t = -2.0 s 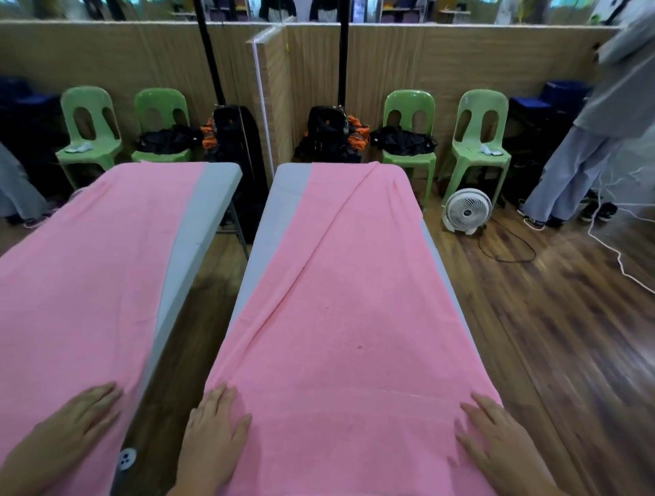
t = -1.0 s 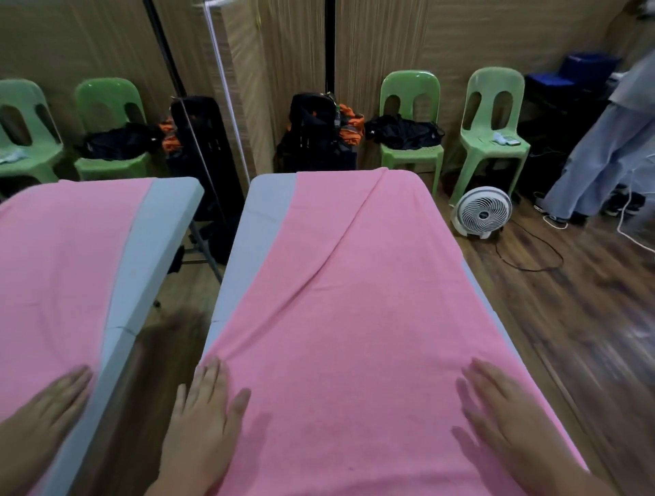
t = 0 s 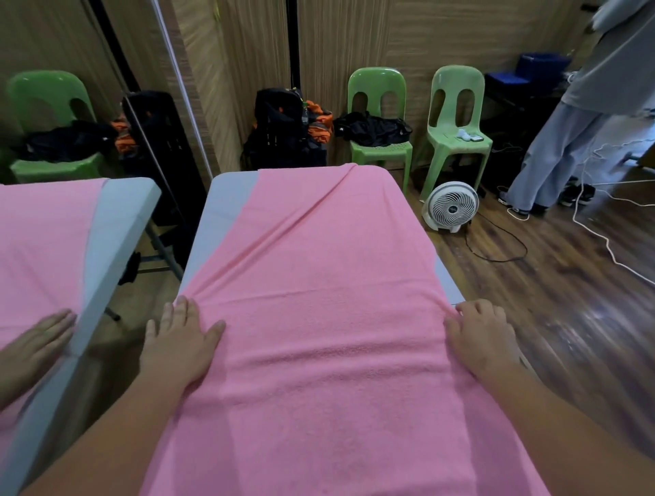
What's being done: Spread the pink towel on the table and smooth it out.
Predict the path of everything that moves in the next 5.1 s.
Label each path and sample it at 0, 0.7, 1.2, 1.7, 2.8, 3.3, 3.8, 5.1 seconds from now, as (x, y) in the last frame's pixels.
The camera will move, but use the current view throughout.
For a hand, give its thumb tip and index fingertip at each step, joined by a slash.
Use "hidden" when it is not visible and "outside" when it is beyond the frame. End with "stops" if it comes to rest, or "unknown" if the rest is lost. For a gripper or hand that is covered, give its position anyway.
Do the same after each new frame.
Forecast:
pink towel: (327, 312) (360, 376) outside outside (433, 464) (453, 421) (472, 379) outside
left hand: (219, 314)/(186, 293) outside outside outside outside unknown
right hand: (454, 316)/(462, 313) outside outside outside (518, 336)/(508, 344) unknown

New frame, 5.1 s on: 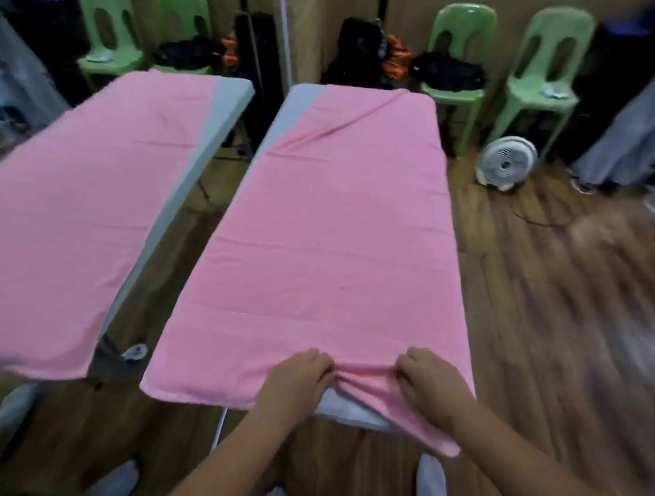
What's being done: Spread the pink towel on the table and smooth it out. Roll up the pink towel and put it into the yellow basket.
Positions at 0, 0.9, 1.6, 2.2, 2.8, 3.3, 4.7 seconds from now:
pink towel: (338, 245) (319, 231) (342, 223) (338, 220) (335, 211) (334, 214) (341, 214)
left hand: (333, 378)/(326, 374) (144, 352)/(154, 351) (175, 334)/(185, 328) (187, 318)/(206, 297) (198, 277)/(208, 266) (192, 297)/(201, 293) (218, 279)/(228, 271)
right hand: (395, 387)/(398, 381) (484, 410)/(480, 414) (470, 386)/(467, 383) (441, 363)/(435, 344) (450, 310)/(449, 307) (446, 335)/(440, 336) (425, 325)/(420, 312)

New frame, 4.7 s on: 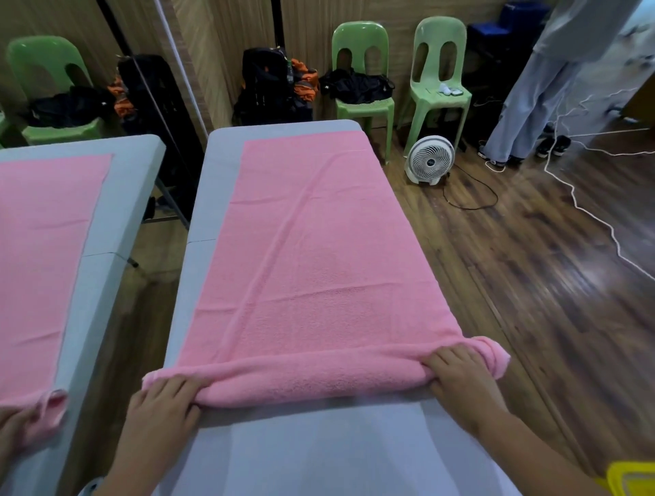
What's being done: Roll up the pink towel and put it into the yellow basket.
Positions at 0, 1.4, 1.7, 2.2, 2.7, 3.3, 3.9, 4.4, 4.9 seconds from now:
pink towel: (317, 286) (314, 258) (313, 258) (304, 261) (306, 252) (299, 267) (311, 314) (309, 314) (311, 328)
left hand: (191, 417)/(199, 395) (233, 310)/(219, 293) (238, 279)/(227, 256) (227, 269)/(203, 245) (245, 215)/(230, 200) (235, 263)/(229, 252) (174, 483)/(185, 446) (175, 440)/(174, 413) (182, 468)/(197, 443)
right hand: (442, 389)/(432, 373) (372, 302)/(379, 280) (383, 279)/(391, 255) (377, 278)/(386, 252) (379, 270)/(394, 245) (377, 269)/(393, 246) (460, 428)/(441, 401) (441, 388)/(432, 368) (457, 395)/(455, 392)

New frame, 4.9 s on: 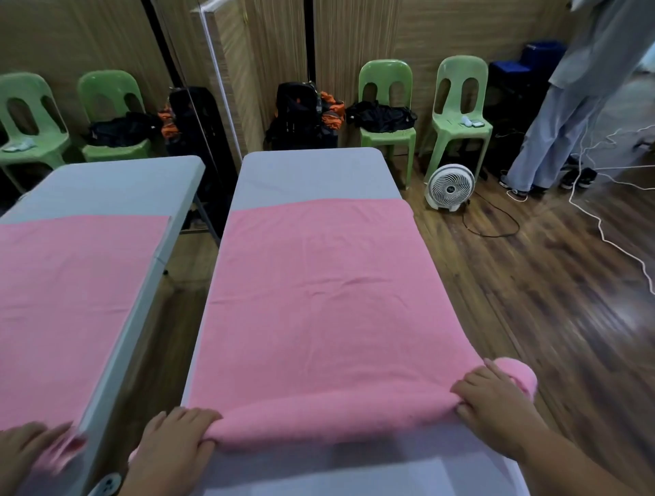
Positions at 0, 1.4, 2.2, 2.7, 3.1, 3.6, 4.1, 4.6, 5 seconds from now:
pink towel: (327, 332) (329, 316) (334, 326) (337, 331) (333, 347) (332, 332) (336, 305) (339, 339) (334, 348)
left hand: (205, 449)/(219, 429) (225, 410)/(243, 384) (237, 394)/(246, 378) (241, 373)/(243, 352) (241, 401)/(251, 376) (246, 383)/(250, 350) (250, 322)/(237, 301) (320, 335)/(324, 359) (295, 371)/(305, 302)
right hand: (465, 407)/(463, 405) (442, 379)/(434, 370) (437, 381)/(422, 358) (427, 351)/(419, 334) (426, 377)/(417, 357) (427, 364)/(413, 336) (434, 315)/(417, 280) (342, 364)/(369, 325) (370, 371)/(342, 317)

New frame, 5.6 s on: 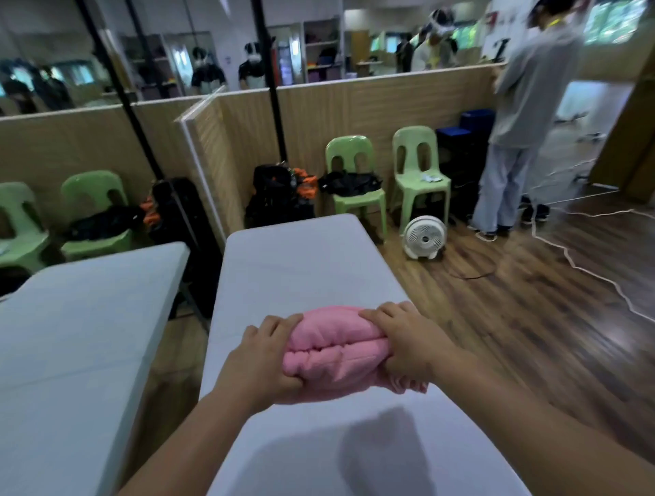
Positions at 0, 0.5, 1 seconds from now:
pink towel: (338, 353) outside outside
left hand: (302, 379)/(304, 313) (652, 403)/outside outside
right hand: (391, 363)/(365, 313) outside outside

